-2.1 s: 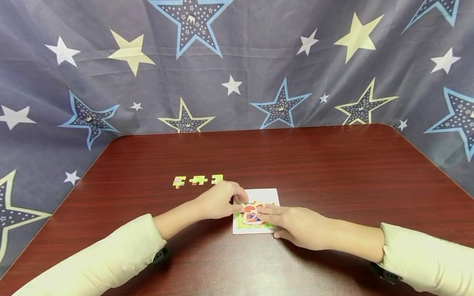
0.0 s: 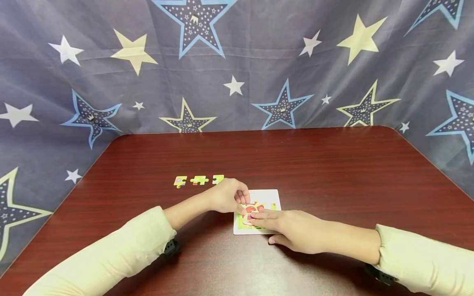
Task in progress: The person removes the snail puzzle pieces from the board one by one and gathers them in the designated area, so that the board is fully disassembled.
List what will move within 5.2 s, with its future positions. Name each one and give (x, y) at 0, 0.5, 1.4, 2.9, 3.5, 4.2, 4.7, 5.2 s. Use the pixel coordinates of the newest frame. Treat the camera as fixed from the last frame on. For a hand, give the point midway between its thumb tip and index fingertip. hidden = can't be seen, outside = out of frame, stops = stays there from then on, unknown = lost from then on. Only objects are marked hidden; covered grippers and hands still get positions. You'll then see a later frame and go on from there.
green and red edge puzzle piece: (245, 210) (246, 210) (246, 209) (244, 208) (233, 202) (212, 194) (188, 190) (176, 197)
left hand: (240, 208) (241, 208) (241, 206) (237, 204) (225, 196) (204, 188) (180, 183) (168, 189)

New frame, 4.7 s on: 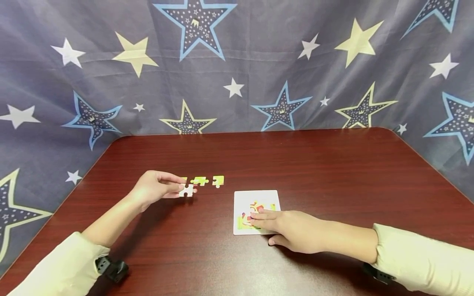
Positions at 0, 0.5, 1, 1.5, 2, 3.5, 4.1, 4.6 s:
green and red edge puzzle piece: (188, 191) (176, 198) stops
left hand: (181, 184) (169, 190) (170, 196) (169, 197) (183, 187) (245, 210) stops

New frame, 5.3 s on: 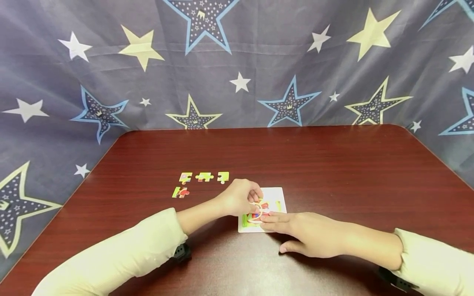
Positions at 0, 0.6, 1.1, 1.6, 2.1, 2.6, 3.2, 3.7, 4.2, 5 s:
red and white four-tab puzzle piece: (261, 207) (261, 207) (261, 207) (263, 203) (247, 194) (215, 189) (202, 193) stops
left hand: (255, 205) (255, 206) (255, 205) (258, 200) (242, 189) (209, 183) (198, 186) (199, 191) (199, 187) (257, 200)
right hand: (264, 236) (270, 234) (270, 233) (269, 234) (270, 233) (270, 228) (270, 228) unknown

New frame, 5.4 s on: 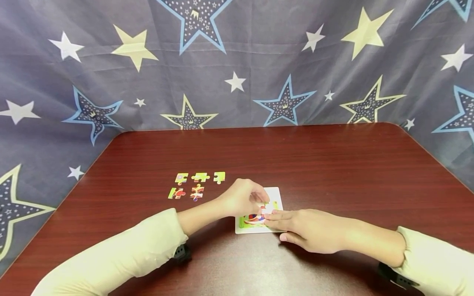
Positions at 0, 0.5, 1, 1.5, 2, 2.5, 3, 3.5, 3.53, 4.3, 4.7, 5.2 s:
white and green edge puzzle piece: (272, 206) (271, 206) (272, 205) (272, 206) (272, 205) (271, 198) (253, 195) (223, 195) (222, 195) (217, 194) stops
left hand: (259, 207) (262, 203) (263, 203) (262, 203) (262, 203) (263, 193) (246, 189) (217, 189) (216, 189) (212, 193) (212, 192) (237, 208)

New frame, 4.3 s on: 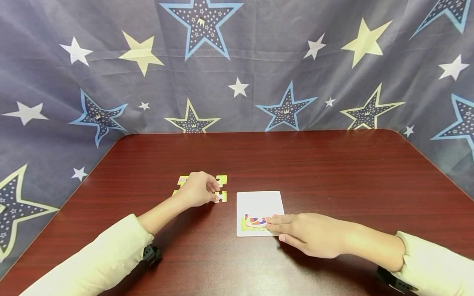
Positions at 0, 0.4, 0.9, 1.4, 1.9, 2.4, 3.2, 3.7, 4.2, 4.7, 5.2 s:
green corner puzzle piece: (247, 224) (247, 224) (245, 220) (251, 216) (252, 215) (252, 215) (255, 215) (250, 212) (221, 206) (192, 203) (172, 213)
left hand: (214, 196) (214, 195) (240, 210) (249, 212) (250, 213) (250, 214) (253, 207) (245, 203) (217, 199) (189, 195) (170, 206)

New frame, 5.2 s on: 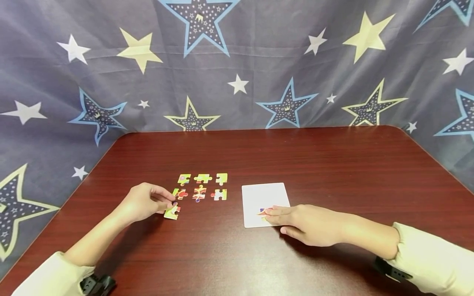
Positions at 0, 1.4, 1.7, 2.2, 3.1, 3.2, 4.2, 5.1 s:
left hand: (170, 205) (195, 194) (228, 196) (258, 214) (256, 216) (257, 216) (256, 210) (259, 211)
right hand: (266, 222) (267, 224) (267, 224) (268, 224) (272, 226) (276, 226) stops

